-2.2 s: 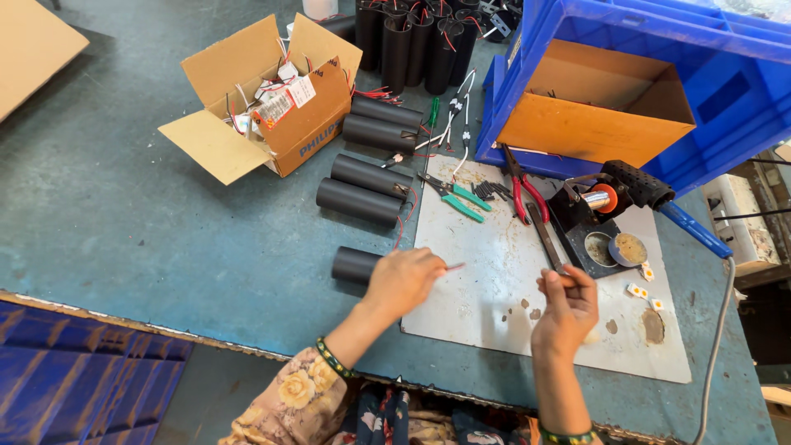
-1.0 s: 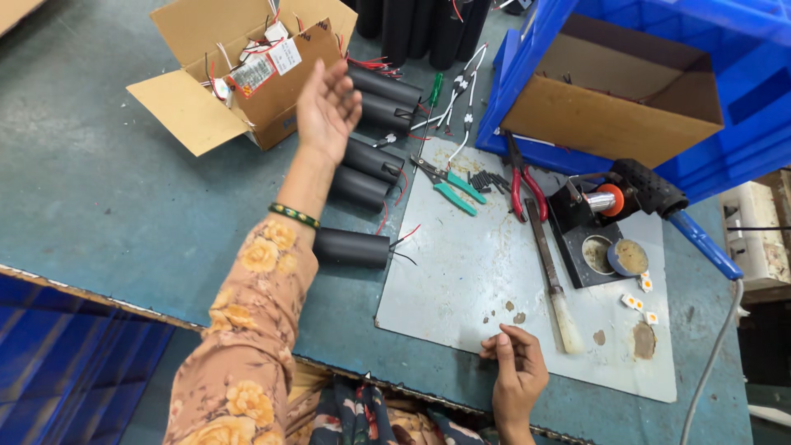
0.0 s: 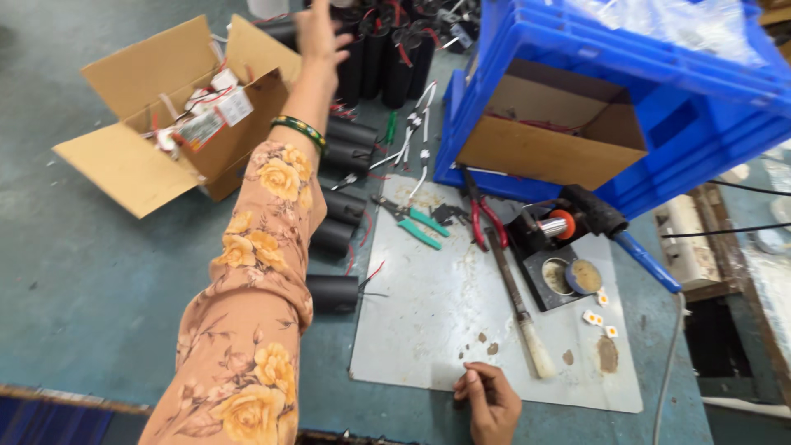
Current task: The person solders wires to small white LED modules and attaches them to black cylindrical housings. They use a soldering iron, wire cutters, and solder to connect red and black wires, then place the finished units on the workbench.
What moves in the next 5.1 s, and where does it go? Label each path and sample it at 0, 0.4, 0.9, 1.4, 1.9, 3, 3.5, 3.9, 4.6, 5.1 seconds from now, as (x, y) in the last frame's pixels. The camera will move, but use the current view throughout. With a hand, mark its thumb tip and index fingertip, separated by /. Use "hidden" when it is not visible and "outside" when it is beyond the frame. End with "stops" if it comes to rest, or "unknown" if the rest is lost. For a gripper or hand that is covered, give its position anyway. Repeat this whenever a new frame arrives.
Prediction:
black cylindrical housing with wires: hidden outside outside (393, 78) (420, 347) (388, 338) (379, 333) stops
small white LED driver module: hidden hidden hidden (505, 193) (539, 321) hidden hidden hidden (502, 362) (500, 360)
left hand: outside/(325, 3) outside outside (364, 61)/(405, 93) (395, 364)/(412, 354) (397, 361)/(395, 329) (461, 334)/(459, 321) (474, 349)/(475, 338) (482, 343)/(478, 339) (489, 351)/(486, 344)
right hand: (472, 374)/(468, 367) (471, 373)/(468, 369) (472, 366)/(467, 361) (492, 358)/(529, 325) (508, 374)/(543, 337) (490, 351)/(493, 337) (488, 353)/(485, 341) (484, 354)/(484, 344) (493, 357)/(496, 352) (486, 290)/(489, 281)

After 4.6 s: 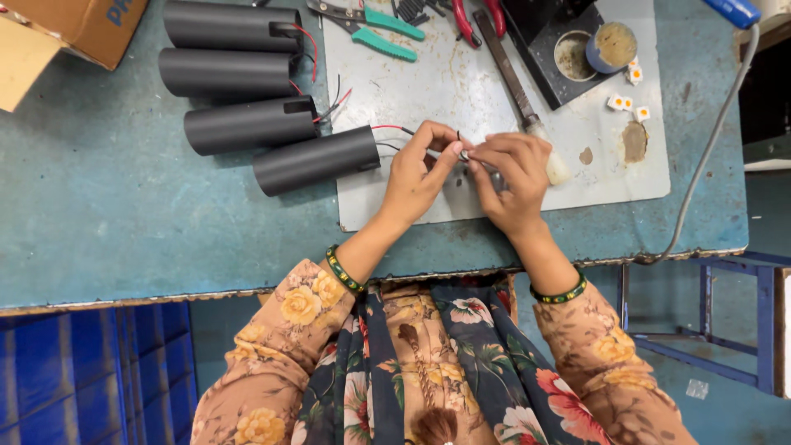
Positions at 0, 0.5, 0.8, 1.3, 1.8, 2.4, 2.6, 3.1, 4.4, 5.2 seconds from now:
small white LED driver module: (484, 164) (483, 162) (486, 169) (479, 169) (471, 174) (479, 181) (487, 194) (491, 197) (481, 197) (482, 193)
green-handled wire stripper: (367, 23) (367, 23) (361, 10) (557, 62) (521, 169) (553, 172) (600, 176) (622, 186) (511, 208) (517, 197)
left hand: (458, 145)/(455, 139) (468, 153)/(465, 144) (467, 152)/(463, 147) (466, 148)/(464, 140) (460, 152)/(461, 147) (474, 166)/(475, 159) (483, 183)/(485, 173) (488, 199)/(489, 193) (470, 181)/(473, 176) (470, 181)/(473, 174)
right hand: (474, 159)/(477, 153) (460, 64)/(465, 48) (370, 49)/(369, 2) (542, 70)/(535, 91) (543, 188)/(531, 175) (549, 203)/(535, 177) (568, 206)/(569, 208) (573, 211)/(579, 196) (531, 233)/(520, 214) (534, 229)/(526, 196)

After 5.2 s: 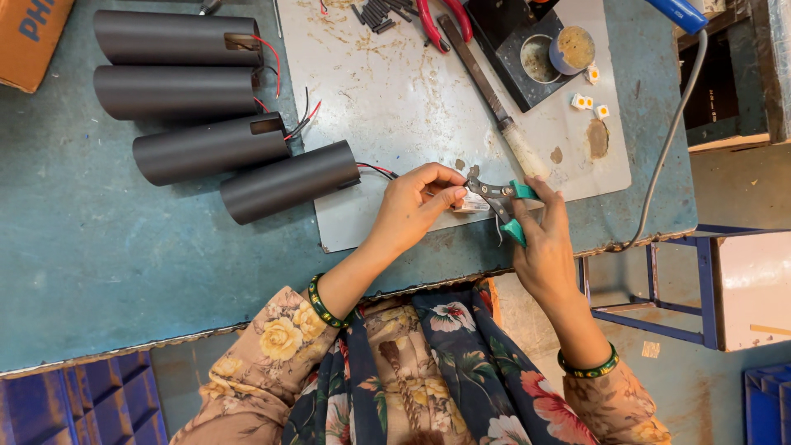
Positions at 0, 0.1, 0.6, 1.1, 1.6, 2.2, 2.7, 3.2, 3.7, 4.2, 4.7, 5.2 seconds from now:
small white LED driver module: (472, 201) (471, 202) (472, 204) (471, 205) (475, 208) (476, 207) (468, 205) (461, 211) (466, 200) (464, 211) (479, 179) (474, 183)
green-handled wire stripper: (504, 201) (503, 202) (505, 203) (505, 203) (507, 206) (509, 204) (505, 208) (499, 214) (491, 210) (496, 210) (540, 179) (516, 185)
left hand: (460, 191)/(461, 182) (460, 192)/(462, 183) (461, 192)/(462, 185) (461, 192)/(462, 187) (462, 194)/(464, 189) (464, 193)/(463, 188) (456, 182)/(459, 178) (465, 186)/(460, 187) (458, 178)/(459, 181) (467, 182)/(468, 183) (457, 176)/(468, 165) (458, 180)/(460, 175)
right hand: (522, 232)/(513, 201) (519, 230)/(512, 200) (517, 223)/(513, 200) (520, 227)/(515, 199) (520, 227)/(515, 210) (520, 218)/(519, 208) (502, 232)/(485, 220) (491, 231)/(503, 229) (492, 229)/(479, 234) (489, 229)/(500, 217) (525, 209)/(511, 205) (529, 210)/(514, 184)

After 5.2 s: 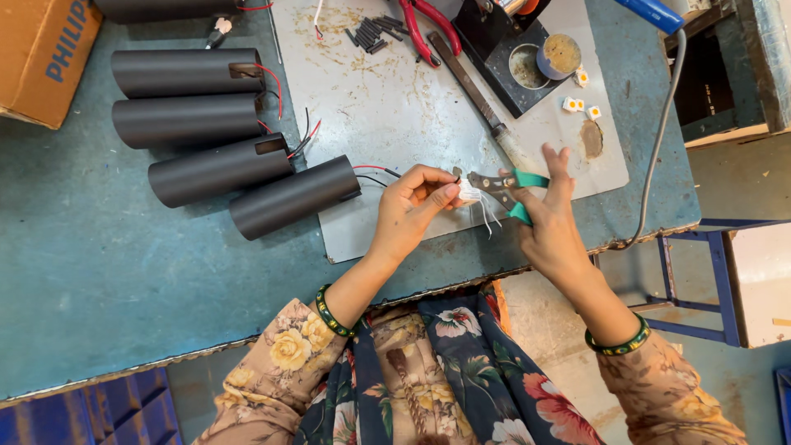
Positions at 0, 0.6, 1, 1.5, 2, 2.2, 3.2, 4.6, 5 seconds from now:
small white LED driver module: (467, 192) (474, 201) (474, 206) (474, 209) (471, 212) (470, 211) (471, 216) (472, 216) (461, 228)
green-handled wire stripper: (509, 190) (516, 194) (587, 185) (518, 193) (505, 193) (503, 193) (507, 197) stops
left hand: (451, 190)/(453, 185) (453, 191)/(457, 186) (451, 193)/(457, 188) (452, 195)/(459, 189) (455, 200)/(460, 193) (456, 200)/(459, 194) (458, 204)/(460, 197) (458, 202)/(461, 197) (462, 206)/(459, 206)
right hand: (525, 214)/(507, 189) (531, 224)/(502, 185) (552, 228)/(549, 201) (536, 215)/(521, 180) (528, 214)/(514, 183) (524, 213)/(515, 183) (519, 211)/(514, 198) (524, 207)/(525, 199) (520, 217)/(509, 202)

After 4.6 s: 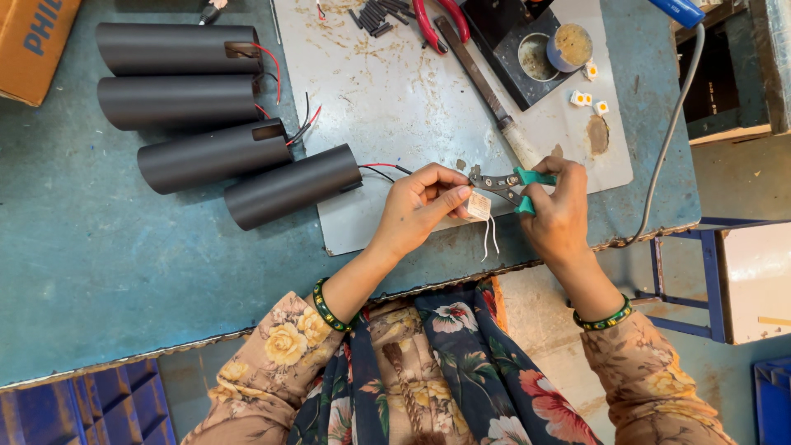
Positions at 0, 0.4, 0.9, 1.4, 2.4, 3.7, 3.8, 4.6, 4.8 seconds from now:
small white LED driver module: (477, 206) (466, 218) (462, 219) (466, 197) hidden hidden hidden hidden hidden
green-handled wire stripper: (514, 188) (509, 192) (540, 176) (471, 140) (475, 118) stops
left hand: (464, 192)/(466, 187) (467, 195)/(463, 196) (455, 182)/(467, 187) (455, 183)/(460, 173) (401, 217)/(400, 209) (388, 219)/(381, 208) (397, 220)/(392, 207) (414, 219)/(412, 212) (413, 219)/(414, 210)
right hand: (530, 198)/(532, 191) (526, 209)/(515, 193) (529, 227)/(501, 210) (478, 168)/(485, 143) (422, 214)/(421, 206) (426, 214)/(427, 209) stops

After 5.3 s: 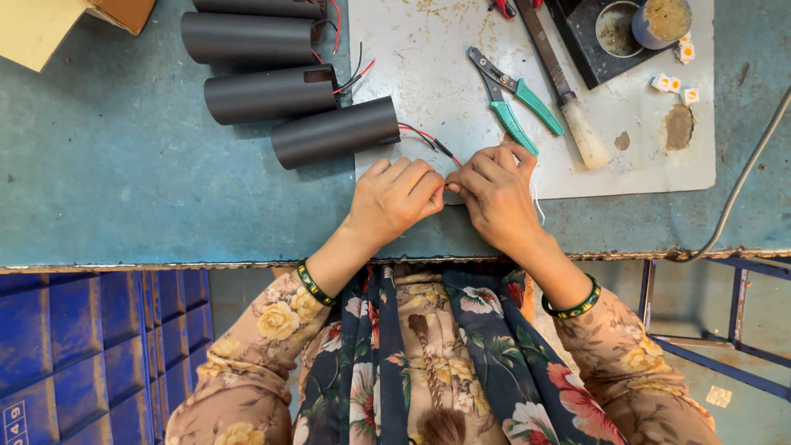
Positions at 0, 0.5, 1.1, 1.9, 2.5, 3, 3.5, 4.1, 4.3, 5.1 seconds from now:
black cylindrical housing with wires: (335, 132) (335, 132) (335, 132) (321, 153) (326, 140) stops
blue-handled soldering iron: outside outside outside outside outside (573, 138) (537, 140) (532, 141) (530, 143) (518, 140)
left hand: (438, 185)/(433, 185) (428, 182)/(424, 170) (415, 168)/(420, 159) (432, 116)/(426, 112) (427, 109)/(423, 106) (414, 105)/(419, 99) stops
right hand: (453, 187)/(453, 182) (459, 182)/(455, 179) (463, 177)/(463, 169) (652, 93)/(669, 77) outside (560, 133)/(575, 116) (516, 144)/(533, 120) (511, 145)/(528, 122) (509, 146)/(526, 124) (492, 145)/(506, 121)

